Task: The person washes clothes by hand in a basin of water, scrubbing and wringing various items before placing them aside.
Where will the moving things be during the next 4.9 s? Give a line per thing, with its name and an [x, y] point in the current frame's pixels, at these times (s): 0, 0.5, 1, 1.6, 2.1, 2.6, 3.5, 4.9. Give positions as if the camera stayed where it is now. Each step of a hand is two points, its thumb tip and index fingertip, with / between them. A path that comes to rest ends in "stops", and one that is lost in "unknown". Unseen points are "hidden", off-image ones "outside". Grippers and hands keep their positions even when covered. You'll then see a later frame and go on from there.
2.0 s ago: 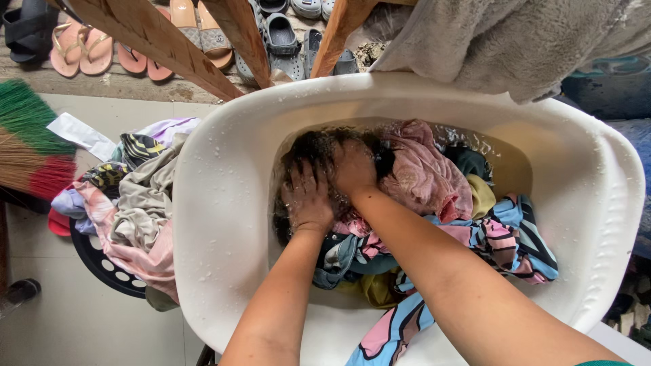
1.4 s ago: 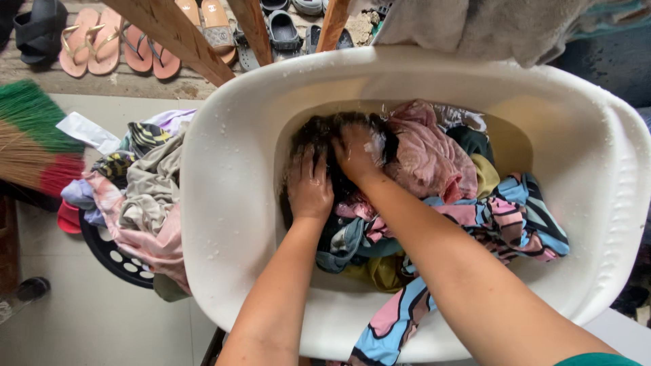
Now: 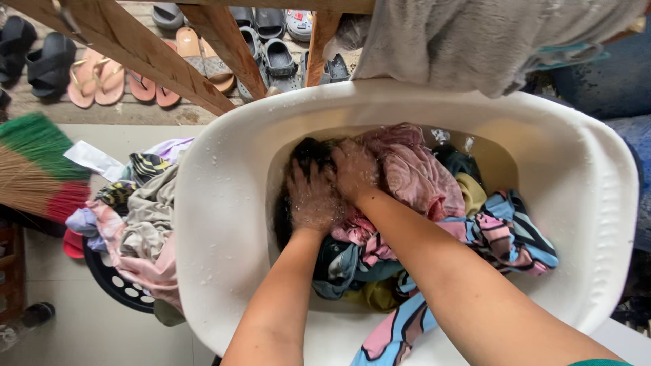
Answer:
black garment: [313, 163] [307, 168] [362, 136] [396, 127] [378, 118] [425, 157] [443, 127] [625, 226]
left hand: [336, 196]/[324, 166] [352, 234]/[290, 179] [415, 217]/[402, 189] [372, 324]/[348, 238] [455, 321]/[450, 212] outside/[630, 356] outside [404, 209]/[395, 209]
right hand: [328, 170]/[337, 154] [340, 220]/[367, 228] [557, 289]/[603, 246] [608, 290]/[623, 241] [512, 294]/[514, 231] outside/[625, 287] outside [546, 229]/[536, 235]

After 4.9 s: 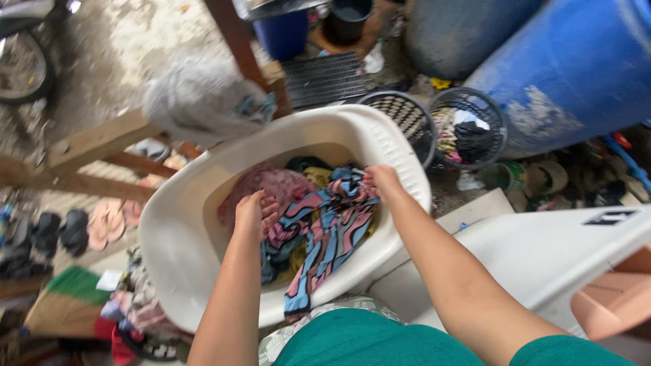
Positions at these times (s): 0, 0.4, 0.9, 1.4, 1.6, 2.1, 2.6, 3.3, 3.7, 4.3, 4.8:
pink garment: [270, 190] [276, 206] [278, 203] [280, 212] [278, 210] [264, 181] [274, 137] [273, 142] [314, 145] [279, 164] [303, 183]
left hand: [262, 192]/[263, 195] [236, 250]/[235, 253] [261, 220]/[222, 199] [260, 215]/[242, 196] [260, 218]/[239, 199] [255, 216]/[210, 198] [235, 142]/[231, 137] [218, 170]/[230, 151] [281, 156]/[289, 148] [274, 177]/[294, 162] [317, 157]/[330, 166]
right hand: [370, 167]/[369, 173] [273, 198]/[290, 184] [246, 196]/[242, 176] [255, 204]/[251, 182] [259, 206]/[252, 187] [199, 174]/[187, 162] [298, 191]/[306, 165] [271, 172]/[261, 165] [319, 149]/[296, 151] [268, 199]/[278, 189] [289, 255]/[285, 253]

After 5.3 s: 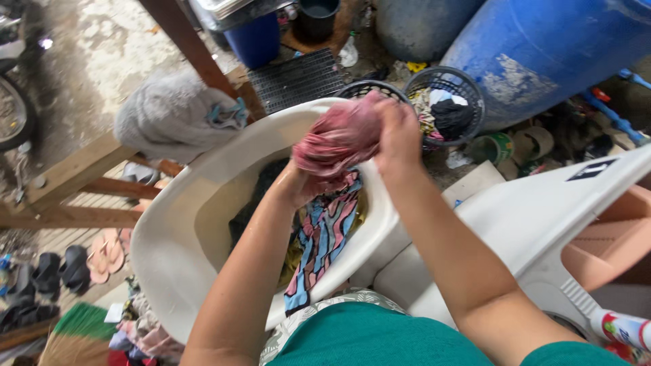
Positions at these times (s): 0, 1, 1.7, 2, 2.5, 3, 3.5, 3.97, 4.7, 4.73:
pink garment: [341, 139] [449, 104] stops
mustard yellow garment: [294, 254] [294, 254] [323, 220] [301, 221] [293, 141] [304, 148] [288, 211] [215, 127] [239, 167] [238, 171]
blue and pink patterned garment: [325, 229] [288, 231] [245, 208] [233, 220] [245, 187] stops
left hand: [322, 143]/[336, 144] [257, 249]/[257, 253] [252, 261]/[249, 265] [268, 258]/[261, 258] [293, 188]/[284, 182] [259, 189]/[242, 186] [277, 239]/[250, 230] [262, 160]/[214, 164] [203, 171]/[212, 161] [201, 176]/[210, 164]
right hand: [380, 106]/[380, 106] [326, 235]/[325, 201] [325, 230]/[328, 219] [304, 195]/[310, 192] [299, 114]/[297, 114] [377, 74]/[379, 91] [317, 198]/[327, 198] [202, 110]/[205, 113] [273, 154]/[262, 152] [270, 152]/[259, 148]

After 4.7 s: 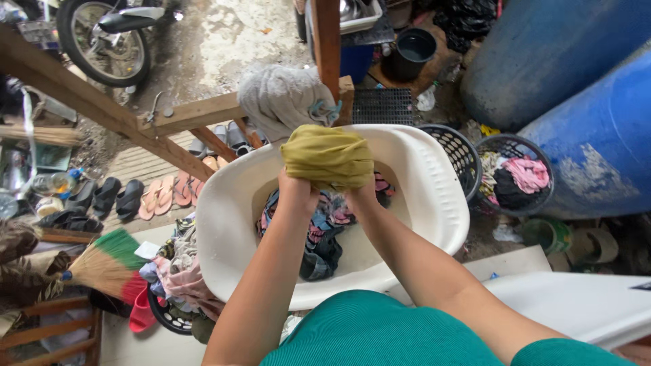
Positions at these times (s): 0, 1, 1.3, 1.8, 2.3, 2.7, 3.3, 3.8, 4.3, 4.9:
mustard yellow garment: [327, 158] [303, 145] [336, 160] [326, 167] [343, 204] [358, 207] outside [496, 169] stops
dark teal-grey garment: [321, 257] [321, 257] [321, 257] [321, 257] [321, 257] [321, 257] [321, 257] [321, 257] [306, 255] [295, 200]
left hand: [302, 149]/[311, 143] [262, 135]/[273, 123] [310, 141]/[309, 130] [290, 134]/[331, 134] [366, 179]/[365, 181] [386, 180]/[374, 186] [408, 162]/[415, 187] [292, 207]/[302, 218] [228, 251]/[241, 262] [277, 233]/[283, 242]
right hand: [359, 152]/[349, 146] [334, 165]/[341, 134] [371, 137]/[340, 137] [323, 179]/[338, 161] [328, 252]/[324, 248] [342, 251]/[345, 248] outside [378, 233]/[385, 233] [318, 248]/[340, 261] [373, 169]/[367, 190]

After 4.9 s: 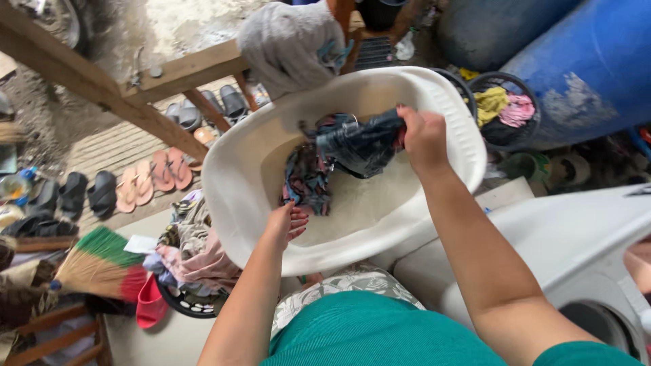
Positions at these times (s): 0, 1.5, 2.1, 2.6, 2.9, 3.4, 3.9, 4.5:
dark teal-grey garment: [364, 142] [333, 182] [358, 109] [379, 121] [354, 138] [305, 143] [319, 135] [368, 90]
left hand: [292, 205]/[299, 213] [292, 230]/[294, 238] [315, 118]/[314, 107] [351, 115]/[354, 105] [330, 137]/[332, 128] [270, 145]/[275, 133] [290, 115]/[288, 111] [352, 70]/[345, 70]
right hand: [400, 112]/[397, 135] [362, 192]/[371, 194] [417, 104]/[405, 100] [407, 104]/[366, 116] [372, 110]/[350, 115] [319, 122]/[307, 127] [355, 113]/[338, 126] [392, 77]/[372, 80]

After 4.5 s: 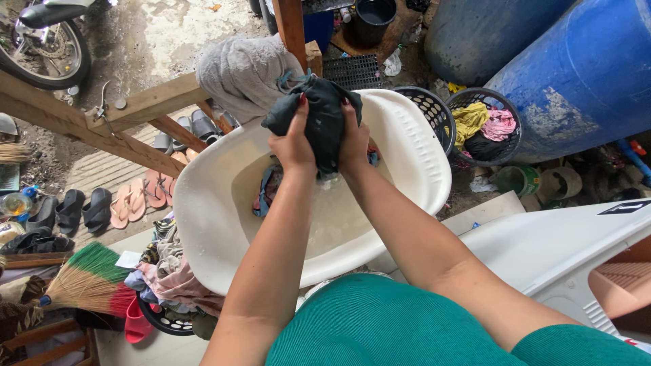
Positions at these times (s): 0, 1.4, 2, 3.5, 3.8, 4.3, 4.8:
dark teal-grey garment: [317, 120] [481, 77] [481, 127] stops
blue and pink patterned garment: [270, 191] [270, 191] [270, 191] [238, 178] [274, 157] [266, 172] [260, 156]
left hand: [302, 101]/[299, 100] [355, 98]/[369, 114] [271, 188]/[279, 193] [297, 191]/[273, 181] [266, 158]/[275, 156] [249, 171]/[275, 166] [252, 151]/[264, 152]
right hand: [348, 104]/[333, 106] [537, 74]/[493, 71] [353, 187]/[357, 186] [308, 170]/[288, 158] [361, 150]/[357, 153] [306, 143]/[283, 155] [315, 143]/[282, 160]

